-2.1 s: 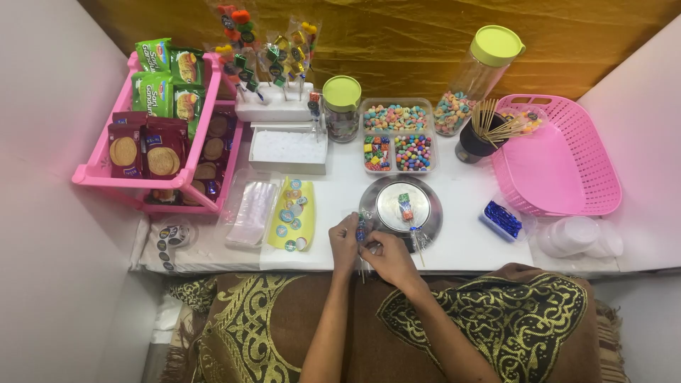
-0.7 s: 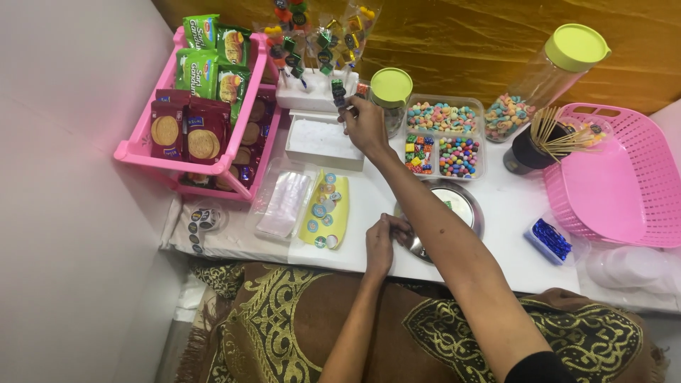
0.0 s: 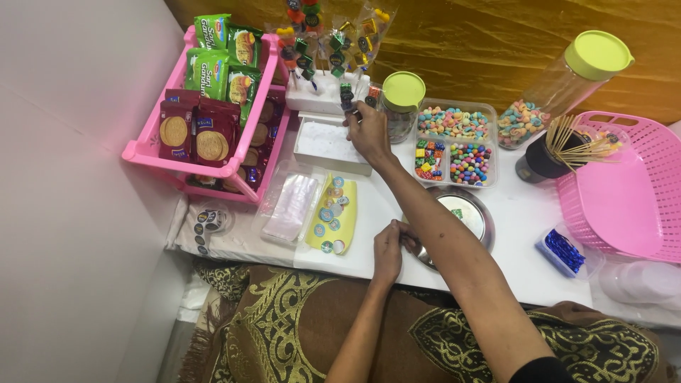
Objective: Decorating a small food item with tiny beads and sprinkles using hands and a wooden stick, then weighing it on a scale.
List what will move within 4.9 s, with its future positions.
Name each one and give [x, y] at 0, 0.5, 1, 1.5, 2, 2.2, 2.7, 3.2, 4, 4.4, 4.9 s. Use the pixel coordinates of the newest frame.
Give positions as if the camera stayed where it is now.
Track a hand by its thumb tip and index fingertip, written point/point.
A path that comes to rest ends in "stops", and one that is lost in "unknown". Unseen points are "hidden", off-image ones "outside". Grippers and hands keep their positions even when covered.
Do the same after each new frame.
left hand: [391, 219]/[416, 236] [398, 221]/[414, 242] [396, 221]/[412, 238] [399, 221]/[412, 239] [405, 218]/[418, 237] stops
right hand: [349, 114]/[345, 112] [354, 117]/[348, 115] [353, 117]/[346, 117] [355, 118]/[348, 119] [367, 116]/[368, 104] [373, 91]/[384, 66] [372, 99]/[368, 84] [357, 98]/[357, 82] [366, 83]/[365, 71] [463, 156]/[456, 152] [516, 232]/[500, 217]

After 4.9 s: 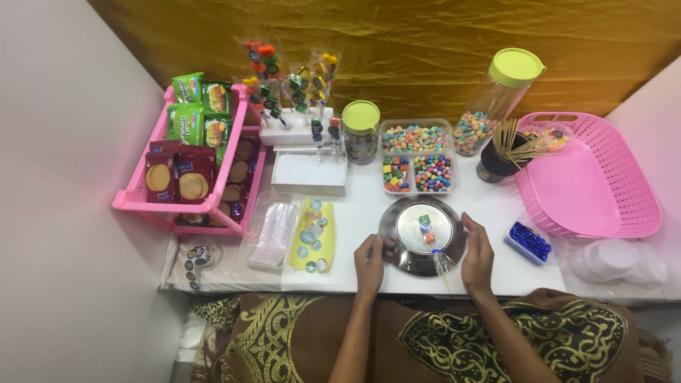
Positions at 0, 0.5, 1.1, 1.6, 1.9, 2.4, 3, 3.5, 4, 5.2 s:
wrapped green, blue and orange bead skewer: [429, 234] [429, 234] [429, 234] [429, 234] [429, 234] [429, 234] [429, 234] [431, 233] [404, 236] [398, 231]
left hand: [378, 233]/[392, 246] [380, 233]/[394, 246] [382, 233]/[396, 247] [383, 233]/[396, 246] [383, 233]/[397, 246] [384, 234]/[396, 247] [384, 234]/[396, 247] [387, 233]/[398, 246] [407, 243]/[407, 246] [395, 238]/[396, 245]
right hand: [477, 229]/[464, 218] [482, 229]/[457, 221] [479, 228]/[457, 221] [477, 227]/[458, 221] [474, 226]/[459, 221] [479, 232]/[472, 227] [467, 239]/[459, 250] [434, 262]/[434, 267] [409, 269]/[405, 268] [321, 266]/[321, 257]

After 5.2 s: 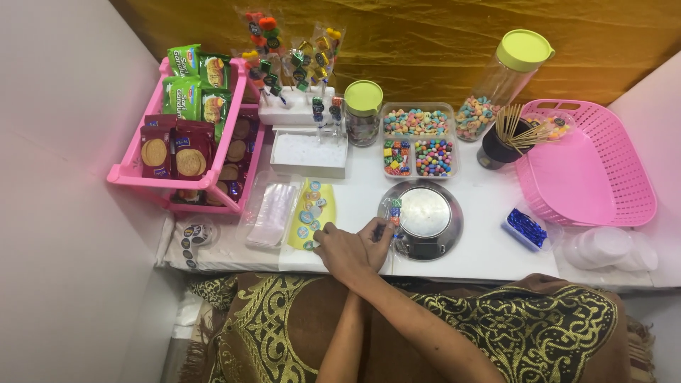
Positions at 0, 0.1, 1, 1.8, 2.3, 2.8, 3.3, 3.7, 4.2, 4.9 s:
right hand: [318, 249]/[318, 241] [318, 248]/[318, 241] [321, 240]/[321, 239] [376, 237]/[373, 226] [420, 223]/[419, 215] [418, 220]/[413, 209] [413, 220]/[414, 214] [411, 218]/[413, 212] [410, 218]/[412, 217] [407, 221]/[409, 220]

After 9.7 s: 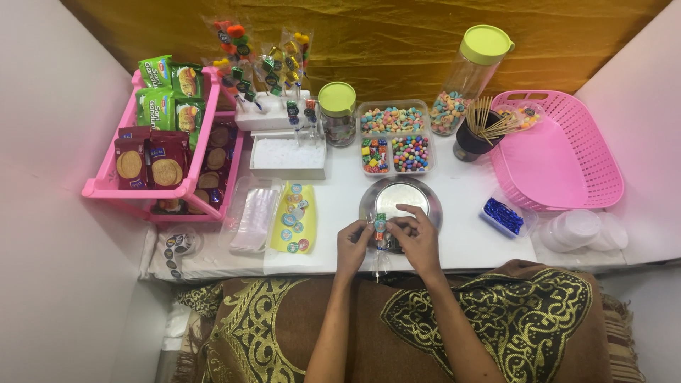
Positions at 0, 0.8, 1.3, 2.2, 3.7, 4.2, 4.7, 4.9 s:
wrapped green, blue and orange bead skewer: [380, 229] [382, 225] [369, 216] [354, 157] [274, 111] stops
left hand: [374, 223]/[378, 230] [388, 238]/[378, 227] [375, 229]/[368, 219] [357, 216]/[371, 222] [368, 222]/[371, 229] [370, 233]/[370, 241] stops
right hand: [388, 225]/[396, 209] [394, 222]/[401, 208] [376, 235]/[378, 229] [347, 177]/[353, 169] [281, 123]/[279, 117] [280, 124]/[278, 122] stops

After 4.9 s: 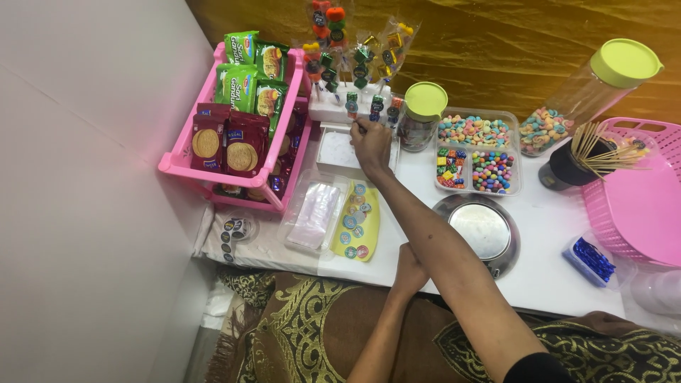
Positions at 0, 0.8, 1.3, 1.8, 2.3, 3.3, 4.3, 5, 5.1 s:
stack of translucent plastic cups: [662, 295] [662, 295] [662, 295] [662, 295] [662, 295] [662, 295] [671, 286] outside outside
left hand: [434, 256]/[433, 264] [436, 244]/[441, 250] [446, 244]/[451, 249] [475, 273]/[451, 220] [473, 267]/[451, 218] stops
right hand: [355, 126]/[352, 123] [422, 199]/[417, 193] [543, 248]/[539, 231] [466, 275]/[514, 220] [466, 273]/[515, 222] [470, 271]/[515, 220] [664, 277]/outside outside outside

